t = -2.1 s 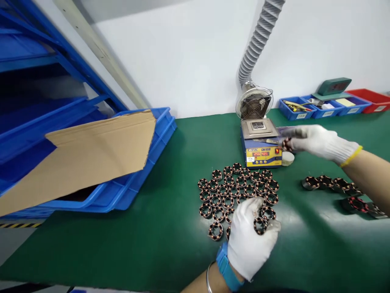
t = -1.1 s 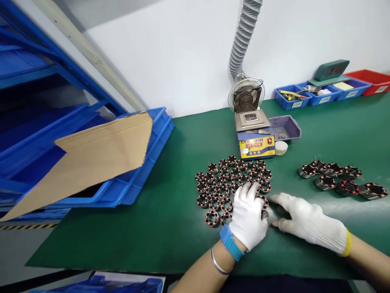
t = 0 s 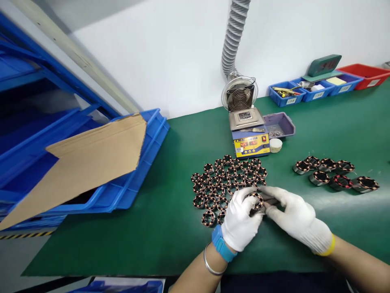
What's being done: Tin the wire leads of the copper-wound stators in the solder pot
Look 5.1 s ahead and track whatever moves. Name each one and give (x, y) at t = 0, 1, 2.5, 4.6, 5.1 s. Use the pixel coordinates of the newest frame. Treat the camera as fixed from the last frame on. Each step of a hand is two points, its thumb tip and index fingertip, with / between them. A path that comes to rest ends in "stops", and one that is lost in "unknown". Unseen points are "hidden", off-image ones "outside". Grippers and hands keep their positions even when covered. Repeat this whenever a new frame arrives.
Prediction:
copper-wound stator: (256, 203) (254, 201) (255, 193) hidden (225, 182)
left hand: (260, 208)/(261, 204) (256, 208)/(254, 186) (245, 197)/(248, 211) (228, 178)/(224, 172) (232, 187)/(231, 174)
right hand: (268, 204)/(259, 188) (258, 203)/(258, 188) (260, 199)/(261, 183) unknown

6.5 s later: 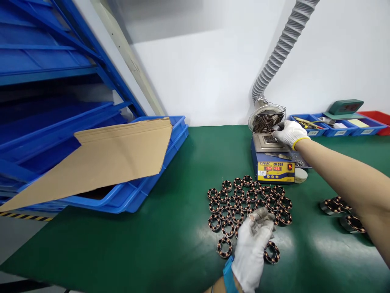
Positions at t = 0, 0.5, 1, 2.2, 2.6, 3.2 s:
copper-wound stator: (277, 129) hidden hidden (328, 217) stops
copper-wound stator: (271, 253) (271, 253) (273, 253) (293, 238) (296, 231) (292, 227)
left hand: (269, 221)/(265, 211) (288, 250)/(273, 227) (283, 268)/(278, 258) (294, 256)/(297, 261) (253, 219)/(262, 231) (260, 229)/(259, 251)

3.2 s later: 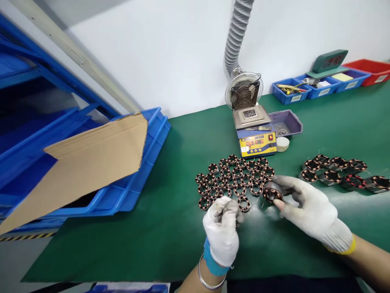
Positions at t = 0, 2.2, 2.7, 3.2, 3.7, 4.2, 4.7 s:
copper-wound stator: (272, 192) hidden (235, 184) (256, 110) (255, 104) stops
left hand: (233, 199)/(235, 218) (247, 190)/(239, 176) (242, 189)/(238, 175) (268, 210)/(257, 184) (272, 213)/(259, 188) stops

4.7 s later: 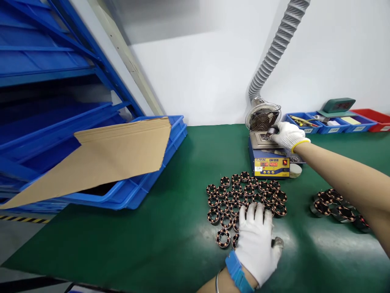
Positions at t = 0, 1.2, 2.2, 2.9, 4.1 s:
copper-wound stator: (273, 131) hidden (334, 223) stops
copper-wound stator: hidden hidden (283, 235) (275, 226) (285, 230)
left hand: (284, 240)/(271, 210) (281, 238)/(272, 210) (309, 259)/(295, 235) (279, 232)/(270, 213) (283, 229)/(275, 235)
right hand: (269, 132)/(274, 129) (312, 218)/(304, 206) (294, 242)/(285, 235) (287, 231)/(274, 216) (286, 236)/(278, 215)

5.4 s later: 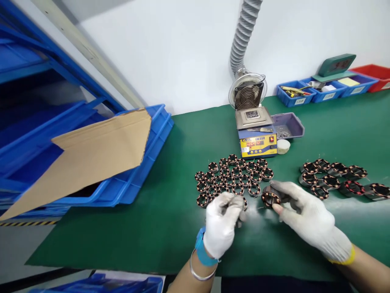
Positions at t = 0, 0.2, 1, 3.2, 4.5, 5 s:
copper-wound stator: (271, 197) (273, 175) (263, 101) (250, 126) (256, 101) (310, 168)
left hand: (243, 198)/(241, 213) (236, 197)/(239, 199) (263, 221)/(263, 229) (230, 188)/(232, 179) (230, 188)/(238, 183) (255, 206)/(253, 187)
right hand: (274, 200)/(268, 183) (275, 182)/(269, 164) (259, 105)/(265, 94) (243, 131)/(247, 126) (249, 104)/(255, 100) (308, 171)/(297, 165)

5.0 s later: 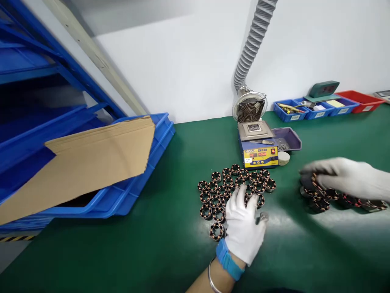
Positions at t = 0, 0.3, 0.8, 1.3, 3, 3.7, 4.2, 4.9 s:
copper-wound stator: (311, 180) (320, 190) (337, 210) stops
copper-wound stator: hidden (258, 208) (270, 214) (266, 215) (270, 208) (271, 210) (270, 208) (262, 111)
left hand: (261, 217)/(259, 197) (260, 215)/(262, 209) (267, 226)/(276, 219) (265, 221)/(265, 202) unknown

